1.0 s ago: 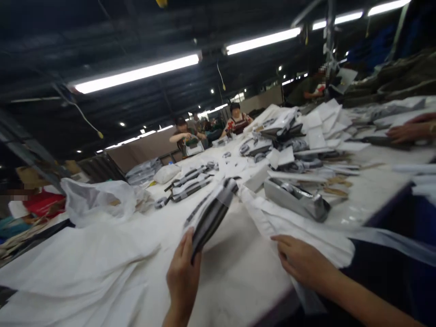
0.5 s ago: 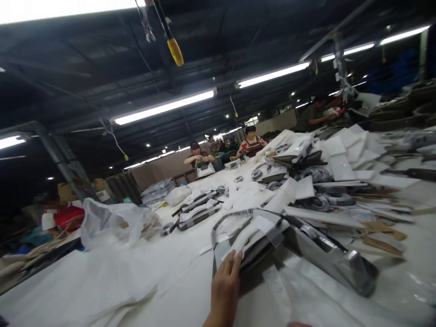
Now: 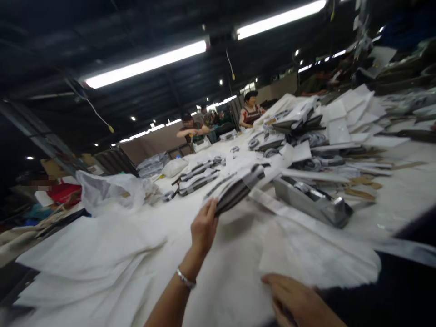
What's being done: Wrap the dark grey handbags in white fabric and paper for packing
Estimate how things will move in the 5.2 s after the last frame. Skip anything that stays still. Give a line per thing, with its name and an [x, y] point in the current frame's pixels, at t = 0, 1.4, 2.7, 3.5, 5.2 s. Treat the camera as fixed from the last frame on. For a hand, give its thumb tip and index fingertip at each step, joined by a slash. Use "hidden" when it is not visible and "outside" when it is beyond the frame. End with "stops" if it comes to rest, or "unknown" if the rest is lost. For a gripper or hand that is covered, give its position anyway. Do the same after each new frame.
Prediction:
dark grey handbag with white wrapping: [236, 189] [173, 233] [236, 256] [230, 253] [232, 252]
left hand: [211, 217]/[216, 198] [145, 271]/[138, 253] [217, 294]/[223, 280] [219, 292]/[223, 280] unknown

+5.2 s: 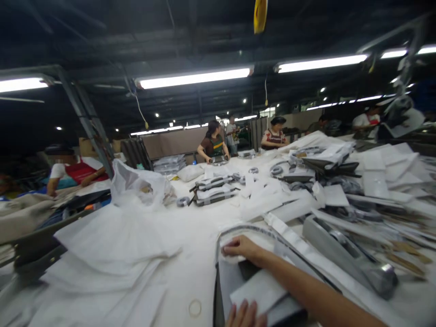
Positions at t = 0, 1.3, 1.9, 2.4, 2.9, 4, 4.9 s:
right hand: [222, 249]/[223, 251] [252, 307]/[234, 295] [265, 307]/[252, 284] [259, 315]/[246, 281] [250, 297]/[247, 297] [247, 277]/[239, 272] outside

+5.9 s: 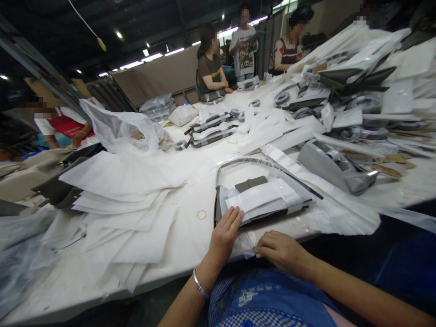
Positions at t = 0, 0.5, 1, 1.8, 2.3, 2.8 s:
right hand: [258, 250]/[256, 252] [258, 238]/[249, 231] [250, 221]/[241, 216] [254, 248]/[247, 246] unknown

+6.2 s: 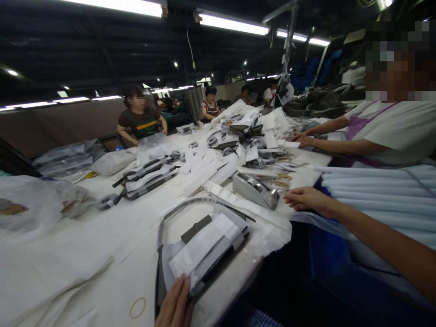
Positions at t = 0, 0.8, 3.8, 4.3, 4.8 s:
dark grey handbag with white wrapping: [203, 247] [201, 249] [215, 231] [214, 230] [207, 239]

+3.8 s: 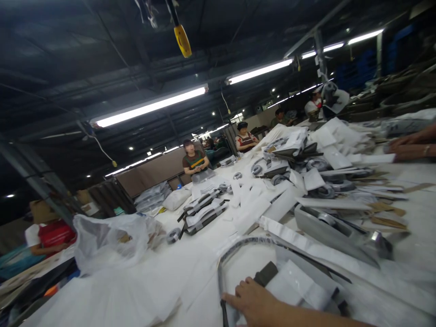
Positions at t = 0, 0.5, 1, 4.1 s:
dark grey handbag with white wrapping: [290, 292] [288, 290] [281, 303] [262, 315]
right hand: outside/[223, 296] outside/[223, 296] [225, 318]/[223, 293] [293, 277]/[269, 260]

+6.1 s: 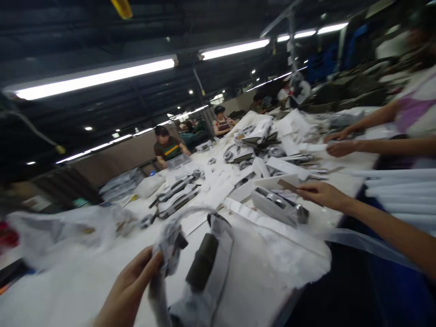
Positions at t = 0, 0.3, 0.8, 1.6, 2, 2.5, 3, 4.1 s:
dark grey handbag with white wrapping: [204, 272] [189, 307] outside outside outside outside [184, 311] [200, 282]
coiled strap in white wrap: [170, 247] [172, 255] [166, 263] [162, 275] [166, 273] [174, 260] [174, 261] [166, 267]
brown and white paper strip: [290, 187] [208, 249] [179, 263] [175, 268] [155, 265] [165, 266] [168, 273] [165, 268]
left hand: [164, 250]/[170, 247] [162, 253]/[176, 261] [163, 265]/[174, 270] [157, 267]/[170, 254] [163, 267]/[166, 262] [158, 272]/[165, 266] [159, 289]/[162, 254] [166, 268]/[159, 256]
right hand: [295, 193]/[294, 194] [224, 257]/[224, 254] [165, 277]/[166, 268] [165, 254]/[163, 266] [167, 277]/[162, 261] [167, 269]/[173, 260] [165, 274]/[171, 270] [271, 199]/[272, 198]

